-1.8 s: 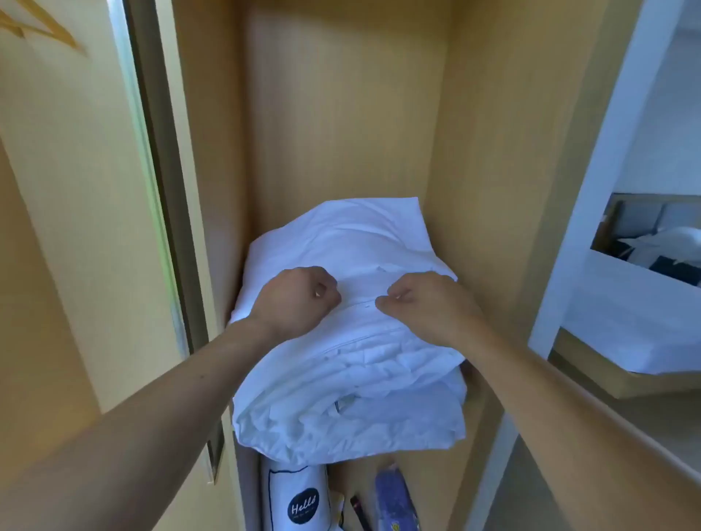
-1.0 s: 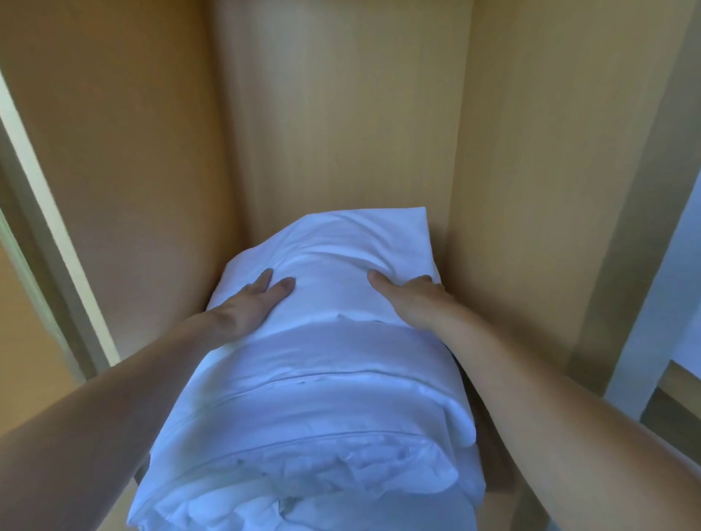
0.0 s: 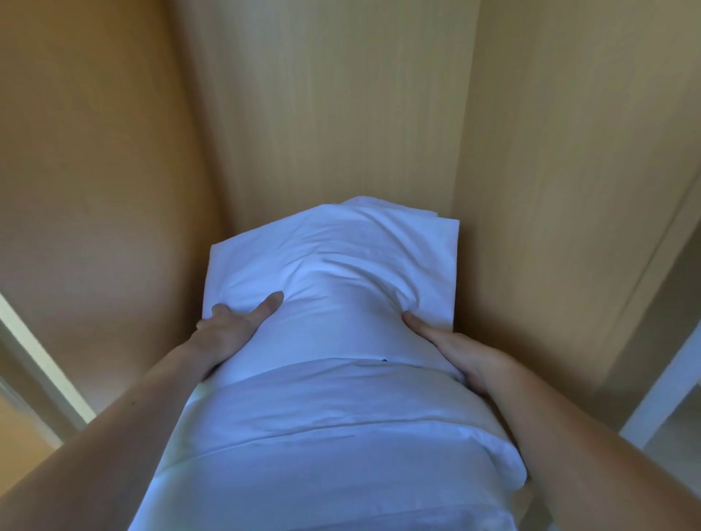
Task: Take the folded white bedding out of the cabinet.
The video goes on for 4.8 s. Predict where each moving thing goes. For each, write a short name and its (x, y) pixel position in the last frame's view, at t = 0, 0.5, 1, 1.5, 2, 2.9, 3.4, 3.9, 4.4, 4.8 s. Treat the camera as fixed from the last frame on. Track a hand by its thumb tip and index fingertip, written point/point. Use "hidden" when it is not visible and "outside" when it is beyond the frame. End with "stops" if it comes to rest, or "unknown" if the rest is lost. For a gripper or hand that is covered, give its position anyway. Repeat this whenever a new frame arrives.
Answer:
folded white sheet: (334, 290) (341, 302) (358, 340) (352, 368) (361, 377) (377, 386) (397, 478) hidden hidden hidden
white quilted duvet: (329, 443) (341, 462) outside outside outside outside outside hidden hidden hidden
left hand: (282, 291)/(226, 308) (293, 306)/(227, 319) (293, 358)/(229, 355) (276, 403)/(208, 382) (277, 406)/(223, 377) (288, 412)/(216, 382) (234, 527)/(172, 482) unknown
right hand: (401, 317)/(404, 333) (410, 332)/(419, 341) (435, 387)/(446, 355) (437, 424)/(442, 395) (443, 431)/(462, 405) (465, 449)/(485, 405) outside/(565, 496) unknown

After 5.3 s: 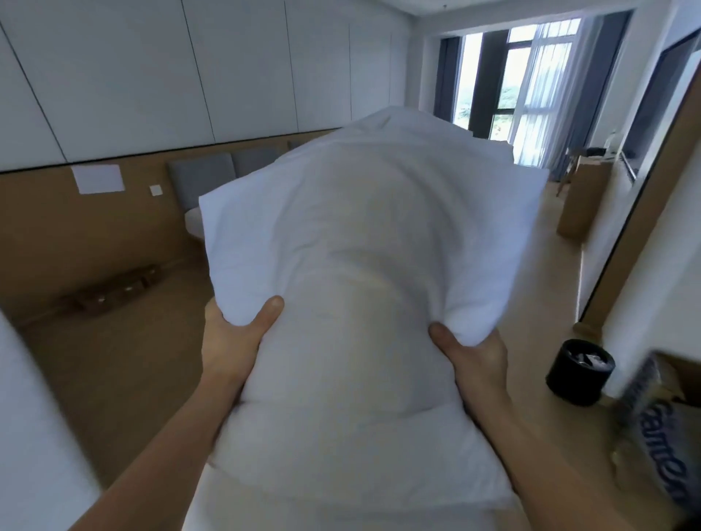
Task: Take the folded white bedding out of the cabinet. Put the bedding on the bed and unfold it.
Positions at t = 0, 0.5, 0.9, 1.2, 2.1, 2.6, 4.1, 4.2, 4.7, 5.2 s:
folded white sheet: (359, 274) (409, 201) (417, 176) (412, 167) (418, 146) (404, 144) (370, 184) (370, 181) (362, 184) (360, 184)
white quilted duvet: (353, 471) (408, 275) (422, 216) (412, 197) (428, 157) (418, 146) (385, 174) (385, 171) (378, 175) (378, 175)
left hand: (275, 300)/(236, 283) (362, 211)/(328, 210) (384, 182)/(353, 184) (388, 168)/(362, 173) (402, 148)/(382, 154) (394, 144)/(375, 150) (365, 182)/(357, 193) (364, 179)/(356, 190) (358, 184)/(348, 196) (356, 184)/(348, 196)
right hand: (435, 330)/(451, 315) (452, 231)/(463, 230) (449, 194)/(458, 195) (437, 180)/(446, 183) (437, 152)/(439, 155) (421, 147)/(421, 151) (382, 180)/(380, 186) (381, 177)/(379, 184) (372, 179)/(372, 184) (371, 180)/(372, 184)

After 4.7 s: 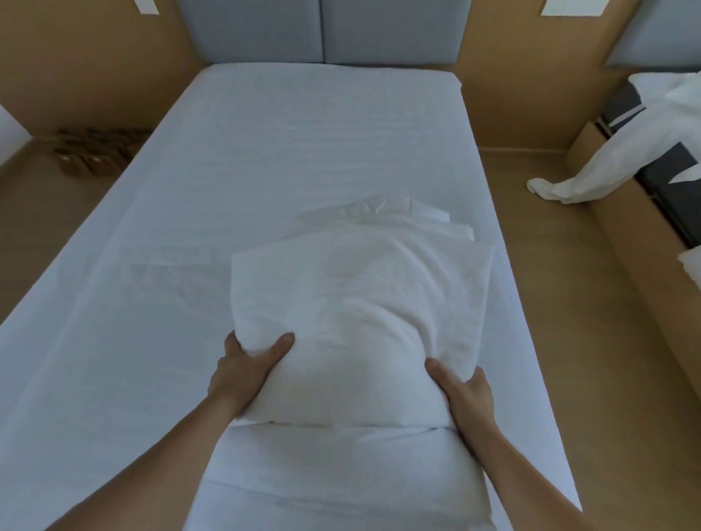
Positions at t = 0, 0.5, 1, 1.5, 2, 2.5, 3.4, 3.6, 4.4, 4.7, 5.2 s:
folded white sheet: (356, 331) (349, 320) (339, 315) (328, 297) (546, 306) outside (691, 104) (659, 60) outside (463, 4) (426, 35)
left hand: (290, 331)/(246, 329) (281, 329)/(245, 329) (232, 332)/(231, 344) (212, 298)/(179, 295) (344, 240)/(287, 242) (647, 315)/(597, 326) (563, 112)/(544, 120) (549, 77)/(527, 85) (439, 21)/(424, 28) (413, 23)/(401, 28) (382, 55)/(364, 52)
right hand: (431, 361)/(440, 359) (422, 357)/(442, 355) (458, 341)/(473, 345) (487, 321)/(499, 300) outside outside outside (681, 73)/(694, 59) (523, 12)/(525, 3) (483, 18)/(483, 13) (451, 67)/(453, 69)

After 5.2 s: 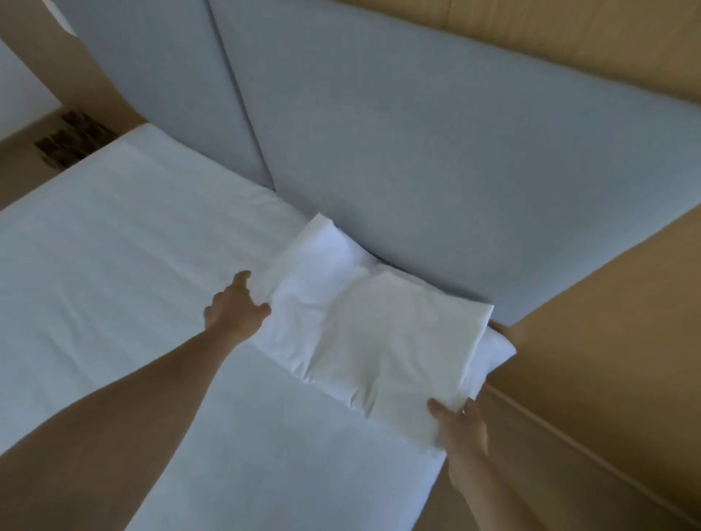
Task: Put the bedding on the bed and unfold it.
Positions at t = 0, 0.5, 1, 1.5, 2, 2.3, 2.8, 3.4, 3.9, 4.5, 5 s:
folded white sheet: (367, 334) (367, 338) (210, 439) stops
left hand: (271, 302)/(249, 273) (325, 358)/(314, 329) (180, 434)/(156, 391) unknown
right hand: (432, 402)/(444, 398) (438, 388)/(465, 395) (298, 412)/(331, 362) outside unknown

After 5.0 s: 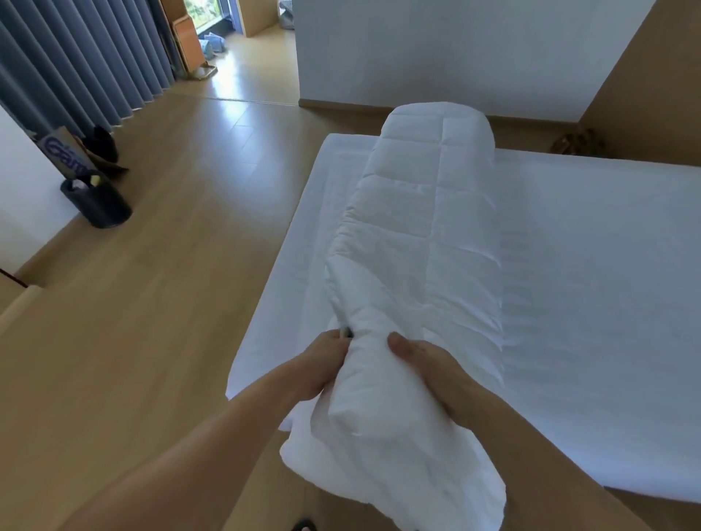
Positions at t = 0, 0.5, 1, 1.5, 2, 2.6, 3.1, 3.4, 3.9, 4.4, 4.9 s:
white quilted duvet: (411, 301) (444, 294) (499, 280) (555, 282) (595, 268) (613, 318) (647, 333) (581, 313) stops
left hand: (362, 346)/(368, 352) (486, 327)/(502, 315) (692, 319)/outside outside outside outside outside outside (696, 413)/(634, 387) (463, 380)/(425, 368) (331, 332)/(314, 328)
right hand: (385, 335)/(387, 351) (565, 344)/(600, 352) outside outside outside outside outside outside outside (522, 349)/(516, 327) (379, 331)/(396, 316)

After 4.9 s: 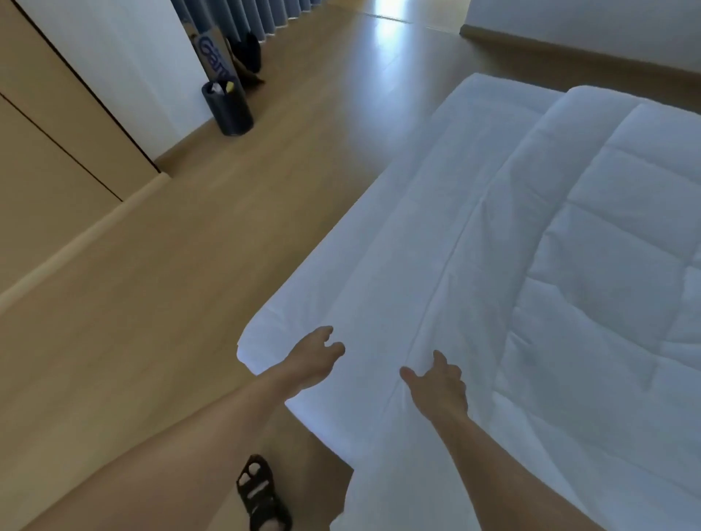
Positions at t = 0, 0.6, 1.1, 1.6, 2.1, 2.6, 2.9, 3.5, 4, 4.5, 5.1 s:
white quilted duvet: (575, 301) (569, 293) (583, 255) (516, 237) (677, 465) (677, 465) (677, 465) (631, 149) (623, 88) (549, 62) (542, 89)
left hand: (340, 342)/(329, 324) (373, 272)/(375, 263) (430, 214)/(417, 229) (393, 179)/(389, 180) (420, 120)/(421, 120) (478, 65)/(477, 61) (527, 66)/(522, 72) (583, 93)/(571, 97) (569, 43)/(565, 46) (502, 34)/(493, 39) (490, 56)/(487, 58)
right hand: (406, 365)/(442, 352) (426, 372)/(436, 370) (399, 300)/(392, 300) (322, 248)/(331, 250) (390, 165)/(419, 174) (453, 107)/(482, 116) (496, 105)/(525, 113) (526, 137)/(536, 141) (521, 89)/(519, 88) (460, 74)/(459, 69) (467, 80)/(486, 90)

